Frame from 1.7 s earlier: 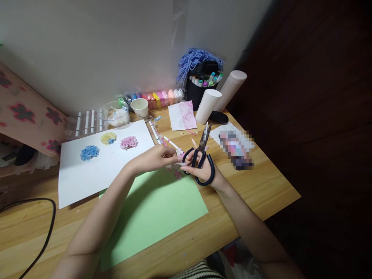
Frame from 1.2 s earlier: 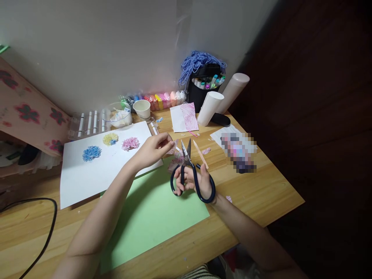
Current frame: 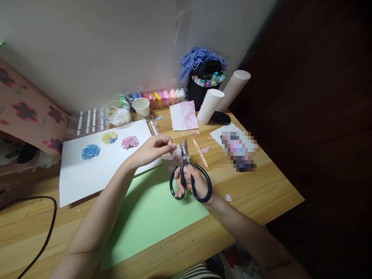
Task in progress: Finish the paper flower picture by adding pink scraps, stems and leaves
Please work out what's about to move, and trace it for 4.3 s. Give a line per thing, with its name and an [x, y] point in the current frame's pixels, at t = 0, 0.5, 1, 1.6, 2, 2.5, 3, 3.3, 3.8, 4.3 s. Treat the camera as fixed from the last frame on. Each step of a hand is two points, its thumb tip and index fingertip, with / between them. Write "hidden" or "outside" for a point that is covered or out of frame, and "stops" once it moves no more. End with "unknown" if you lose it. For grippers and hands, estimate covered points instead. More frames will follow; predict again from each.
black-handled scissors: [188, 169] [205, 160] [183, 174] [184, 172] [183, 172] [184, 172] [183, 174] [183, 179] [188, 169] [187, 167]
small pink paper piece: [177, 147] [185, 164] [177, 143] [177, 147] [176, 146] [175, 146] [174, 146] [165, 142] [158, 141] [156, 139]
left hand: [177, 146]/[171, 154] [189, 162]/[180, 169] [176, 144]/[171, 152] [179, 148]/[173, 156] [178, 148]/[173, 156] [178, 147]/[172, 156] [177, 148]/[171, 156] [168, 139]/[163, 147] [160, 132]/[161, 140] [157, 128]/[163, 137]
right hand: [191, 160]/[176, 175] [191, 157]/[192, 160] [193, 175]/[176, 185] [194, 178]/[178, 184] [195, 179]/[178, 184] [193, 179]/[178, 184] [189, 174]/[178, 187] [195, 156]/[177, 186] [195, 152]/[181, 176] [197, 156]/[178, 177]

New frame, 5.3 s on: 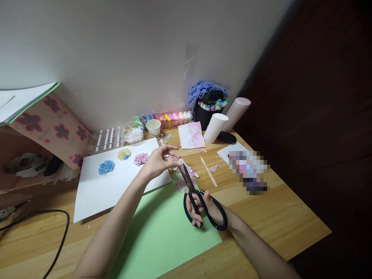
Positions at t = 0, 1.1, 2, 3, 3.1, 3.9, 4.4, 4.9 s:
black-handled scissors: [195, 196] [204, 194] [209, 177] [195, 192] [192, 195] [198, 189] [197, 190] hidden
small pink paper piece: [179, 161] [186, 169] [189, 169] [185, 152] [186, 153] [194, 161] [194, 163] [192, 161]
left hand: [184, 165]/[178, 149] [187, 170]/[191, 163] [189, 168]/[191, 162] [185, 153]/[183, 159] [185, 154]/[184, 160] [196, 163]/[193, 168] [195, 163]/[193, 168] [192, 160]/[192, 166]
right hand: [210, 190]/[189, 210] [224, 177]/[203, 213] [195, 178]/[196, 180] [206, 186]/[185, 200] [203, 189]/[182, 203] [200, 193]/[190, 204] [197, 190]/[190, 207] unknown

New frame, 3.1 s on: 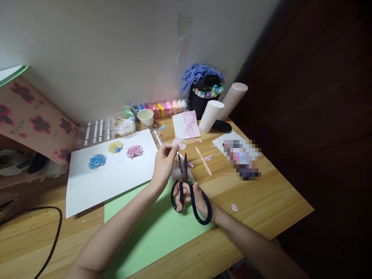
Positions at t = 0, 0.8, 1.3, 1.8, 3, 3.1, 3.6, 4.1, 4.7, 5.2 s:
black-handled scissors: [186, 185] [192, 179] [191, 180] hidden [191, 181] [188, 185] [187, 183] [185, 180] [189, 184] [208, 168]
small pink paper piece: [180, 143] [188, 151] [187, 154] [185, 151] [185, 152] [183, 151] [165, 138] [118, 122] hidden hidden
left hand: [178, 145]/[177, 151] [190, 154]/[187, 159] [188, 153]/[187, 159] [186, 151]/[185, 157] [187, 150]/[186, 157] [185, 149]/[184, 155] [167, 136]/[167, 141] [116, 118]/[115, 120] [177, 152]/[182, 161] [178, 158]/[175, 160]
right hand: [197, 180]/[176, 194] [194, 183]/[184, 194] [191, 180]/[184, 197] unknown

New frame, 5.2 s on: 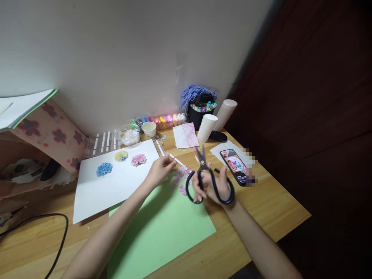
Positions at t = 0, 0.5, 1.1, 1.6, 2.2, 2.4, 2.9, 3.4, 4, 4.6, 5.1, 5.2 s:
black-handled scissors: [206, 173] [233, 171] [236, 173] [252, 168] [253, 167] [243, 169] [236, 171] [241, 172] [227, 156] [204, 173] stops
white marker with pink tip: [177, 161] [177, 161] [186, 159] [185, 150] stops
pile of pink paper scraps: [182, 180] [189, 177] [194, 168] [194, 160] stops
small pink paper piece: hidden hidden hidden hidden hidden hidden [202, 160] [212, 162] [203, 159] [194, 153] stops
left hand: [180, 164]/[177, 167] [189, 184]/[190, 173] [199, 170]/[201, 171] [222, 189]/[220, 184] [215, 177]/[214, 178] [202, 163]/[201, 164] [203, 160]/[202, 160] [216, 164]/[213, 165] [207, 158]/[201, 161] [195, 151]/[192, 155] [199, 154]/[194, 157] [200, 155]/[195, 158]
right hand: [225, 164]/[198, 184] [240, 165]/[222, 176] [245, 167]/[225, 176] [258, 163]/[237, 170] [255, 162]/[237, 169] [242, 163]/[230, 171] [233, 166]/[224, 174] [226, 167]/[226, 171] [216, 153]/[213, 158] [216, 172]/[198, 184] [221, 169]/[202, 183] [221, 170]/[202, 182]

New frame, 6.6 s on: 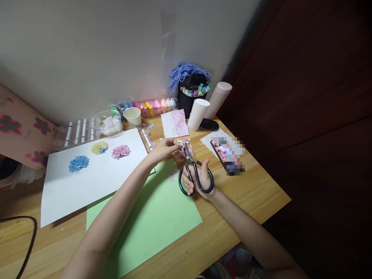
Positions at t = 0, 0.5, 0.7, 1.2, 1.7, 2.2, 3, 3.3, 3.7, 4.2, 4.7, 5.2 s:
black-handled scissors: [191, 166] [199, 160] [200, 160] [203, 159] [185, 172] [198, 160] [195, 166] stops
white sheet with paper flowers: [96, 172] [96, 172] [96, 172] [96, 172] [96, 172] [96, 172] [100, 174] [97, 177] [123, 229] [115, 224] stops
thin pink stick tool: [157, 150] [157, 150] [157, 150] [157, 150] [157, 150] [157, 150] [157, 150] [157, 150] [157, 150] [157, 150] [161, 148] [166, 179]
small pink paper piece: [181, 143] hidden hidden hidden [144, 172] [119, 186] [68, 216] [53, 233] [105, 225] [127, 194] [125, 201] hidden
left hand: [183, 147]/[179, 150] [171, 177]/[174, 165] [176, 169]/[174, 162] [150, 171]/[152, 173] [150, 171]/[149, 171] [172, 164]/[168, 167] [64, 214]/[68, 212] [47, 234]/[52, 228] [103, 225]/[105, 221] [129, 193]/[128, 192] [126, 201]/[127, 200] [132, 200]/[132, 199]
right hand: [207, 158]/[187, 175] [212, 147]/[197, 166] [214, 145]/[198, 166] [200, 159]/[206, 164] [183, 178]/[189, 168] [195, 162]/[202, 158] [146, 166]/[154, 171] [138, 170]/[148, 168] [165, 203]/[172, 198] [166, 173]/[168, 175] [166, 155]/[167, 153] [164, 181]/[167, 179]

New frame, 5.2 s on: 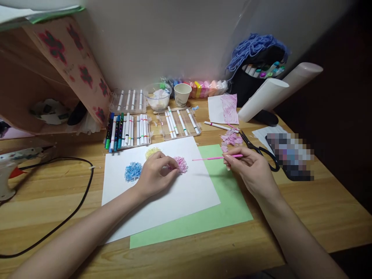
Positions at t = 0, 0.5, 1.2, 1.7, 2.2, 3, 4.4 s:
thin pink stick tool: [220, 157] [200, 172] [198, 169] [191, 167] [213, 147] [203, 141] [203, 141]
left hand: [178, 170]/[178, 169] [177, 168]/[178, 167] [165, 155]/[169, 158] [164, 156]/[168, 159] [165, 157]/[168, 160] [177, 163]/[175, 167] [173, 159]/[173, 164]
right hand: [223, 157]/[223, 157] [207, 173]/[202, 172] [201, 171]/[196, 170] [183, 167]/[181, 170] [223, 139]/[217, 145] [223, 133]/[219, 131] [252, 136]/[252, 136]

